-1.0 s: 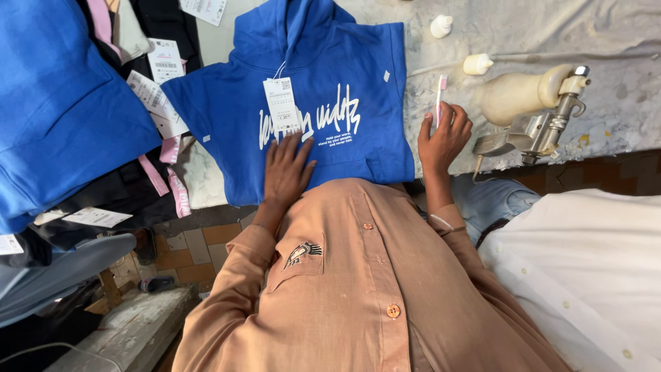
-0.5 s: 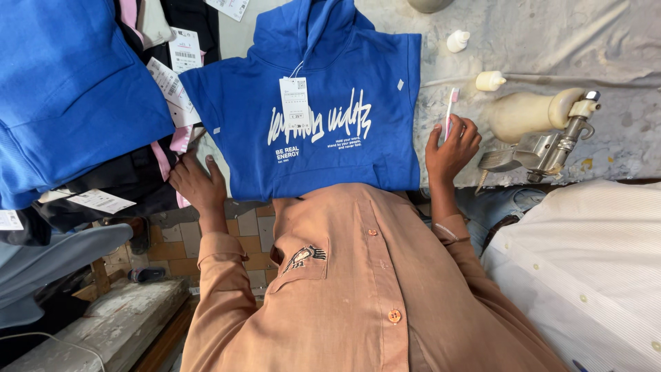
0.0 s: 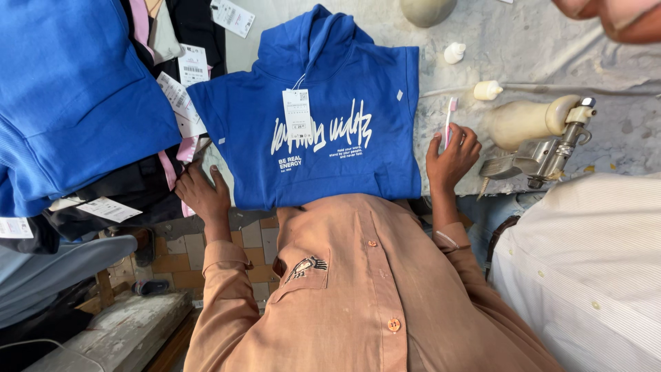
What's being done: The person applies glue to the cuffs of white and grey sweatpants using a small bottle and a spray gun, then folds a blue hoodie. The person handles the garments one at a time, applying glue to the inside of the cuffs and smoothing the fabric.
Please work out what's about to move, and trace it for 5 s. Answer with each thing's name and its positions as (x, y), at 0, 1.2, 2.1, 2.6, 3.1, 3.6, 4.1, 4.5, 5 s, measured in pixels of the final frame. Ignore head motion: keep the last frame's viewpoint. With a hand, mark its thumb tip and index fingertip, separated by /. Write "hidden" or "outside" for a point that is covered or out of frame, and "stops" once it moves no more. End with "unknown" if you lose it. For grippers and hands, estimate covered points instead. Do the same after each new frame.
pink and white toothbrush: (449, 122) (449, 119) (448, 118) (447, 119) (442, 125) (443, 118) (442, 138) (461, 122) (461, 122)
left hand: (212, 164)/(198, 160) (212, 166)/(196, 160) (212, 164)/(196, 159) (212, 166)/(198, 160) (232, 156)/(224, 152) (213, 129)/(221, 130) (393, 123)/(389, 94) (387, 109)/(389, 78) (389, 103)/(400, 73)
right hand: (439, 135)/(451, 126) (439, 134)/(451, 124) (438, 131)/(450, 122) (439, 132)/(450, 124) (438, 136)/(447, 127) (446, 134)/(445, 132) (438, 146)/(448, 129) (407, 127)/(420, 114) (400, 92)/(401, 84)

